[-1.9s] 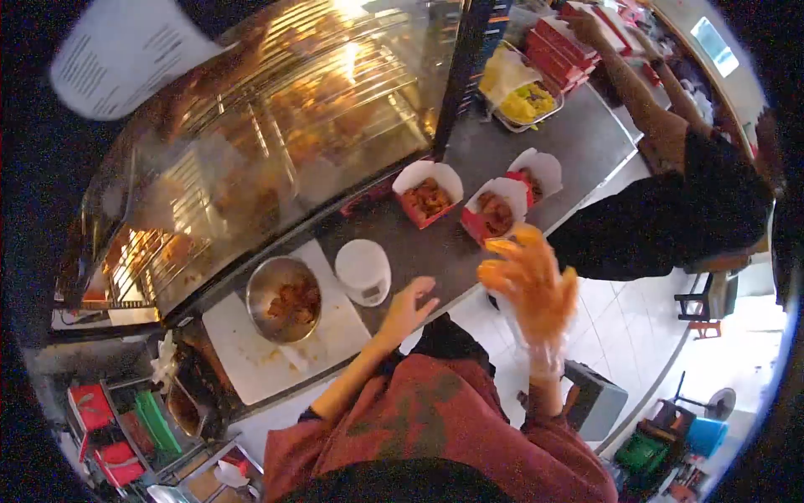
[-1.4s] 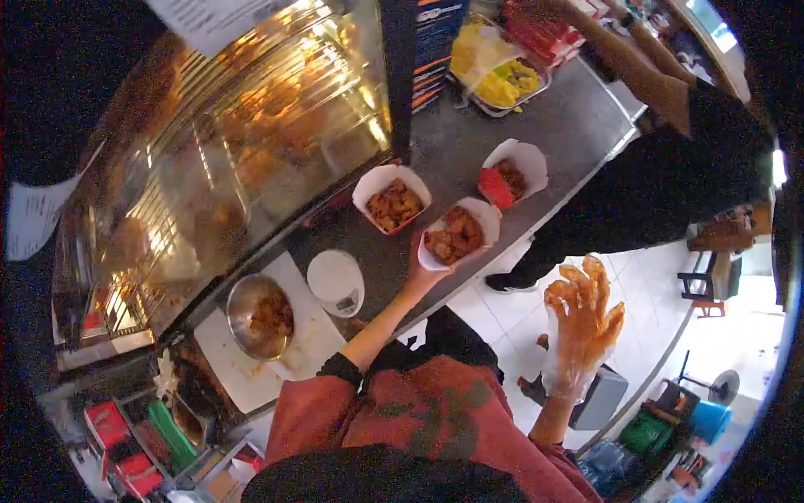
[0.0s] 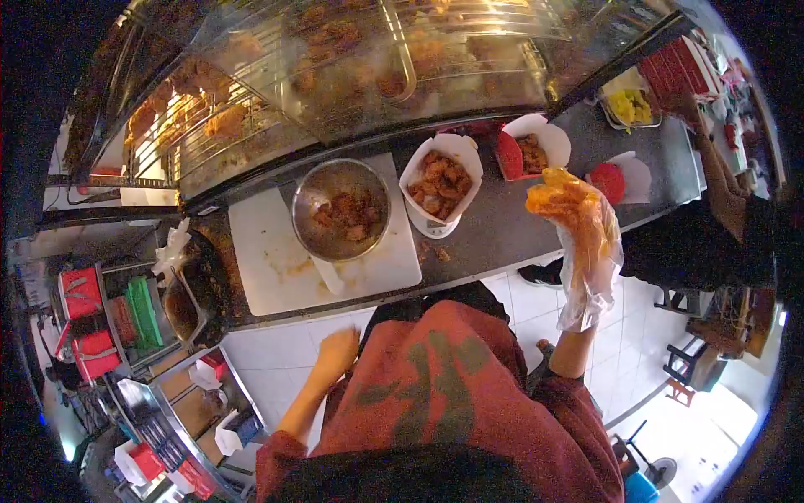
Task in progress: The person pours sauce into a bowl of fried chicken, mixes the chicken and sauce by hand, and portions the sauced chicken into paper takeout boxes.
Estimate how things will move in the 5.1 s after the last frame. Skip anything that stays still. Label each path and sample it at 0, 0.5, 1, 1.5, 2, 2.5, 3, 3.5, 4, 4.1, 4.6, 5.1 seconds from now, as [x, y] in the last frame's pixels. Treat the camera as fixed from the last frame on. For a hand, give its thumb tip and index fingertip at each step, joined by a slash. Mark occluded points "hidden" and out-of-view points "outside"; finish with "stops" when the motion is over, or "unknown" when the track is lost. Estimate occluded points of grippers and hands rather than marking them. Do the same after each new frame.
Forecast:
steel mixing bowl: [340, 210] [340, 210] [340, 210] [340, 210] [340, 210] [340, 210] [340, 210] [340, 210] [340, 210] [339, 210] [328, 214] [287, 233]
left hand: [363, 336]/[360, 330] [435, 256]/[437, 228] [437, 258]/[435, 229] [433, 304]/[412, 306] [362, 399]/[364, 396] [360, 383]/[376, 377] [381, 389]/[395, 376] [389, 393]/[404, 375] [326, 264]/[328, 261] [315, 248]/[314, 245] [302, 257]/[292, 252] [270, 283]/[262, 278]
right hand: [597, 207]/[574, 188] [614, 223]/[596, 209] [610, 217]/[593, 202] [659, 230]/[642, 217] [648, 224]/[641, 213] [591, 147]/[579, 132] [334, 221]/[333, 201] [368, 184]/[352, 165] [446, 142]/[442, 118] [433, 151]/[427, 127] [347, 223]/[344, 206] [419, 165]/[419, 140]

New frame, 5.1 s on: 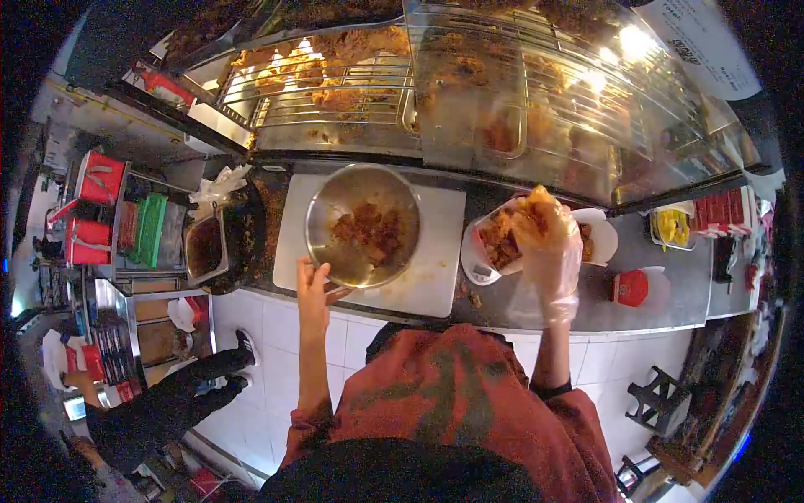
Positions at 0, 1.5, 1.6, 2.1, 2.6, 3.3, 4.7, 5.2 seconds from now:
red and white takeout box of chicken: [501, 239] [501, 239] [501, 239] [501, 238] [500, 237] [597, 296] stops
left hand: [327, 264]/[318, 256] [237, 40]/[248, 9] [298, 217]/[288, 170] [475, 288]/[460, 285] [491, 259]/[481, 247] [582, 311]/[581, 281] [459, 303]/[459, 281] [387, 288]/[384, 273]
right hand: [518, 223]/[526, 203] [641, 347]/[644, 330] [644, 348]/[647, 332] [513, 237]/[513, 223] [627, 288]/[628, 269] [704, 329]/[702, 321] unknown

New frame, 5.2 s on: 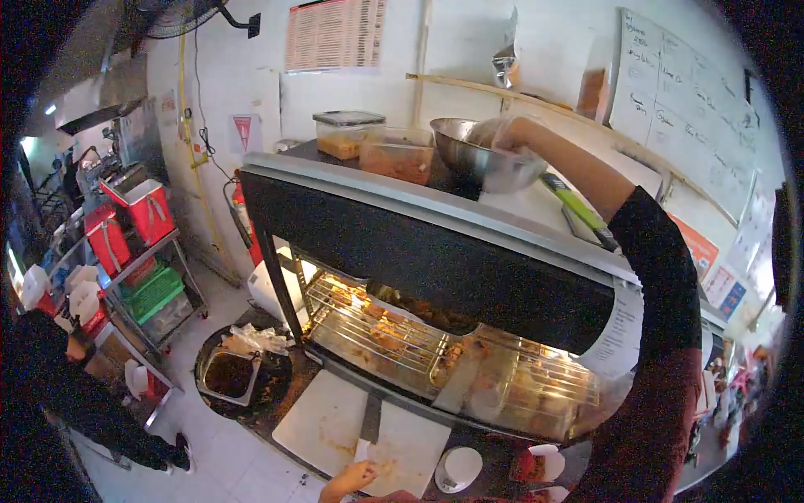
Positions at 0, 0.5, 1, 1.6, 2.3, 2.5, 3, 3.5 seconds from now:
handful of sauced chicken: hidden hidden [507, 144] [505, 135] [503, 124] [517, 123] [616, 373] [617, 483]
left hand: [377, 475]/[377, 465] [391, 473]/[388, 463] [384, 477]/[381, 465] [387, 476]/[385, 468] [386, 478]/[382, 468] [392, 477]/[391, 466] outside/[430, 500] outside
right hand: [487, 154]/[479, 153] [498, 155]/[493, 154] [512, 159]/[506, 160] [497, 169]/[493, 169] [500, 109]/[497, 120] [509, 101]/[505, 112] [670, 405]/[665, 391] [615, 484]/[616, 485]

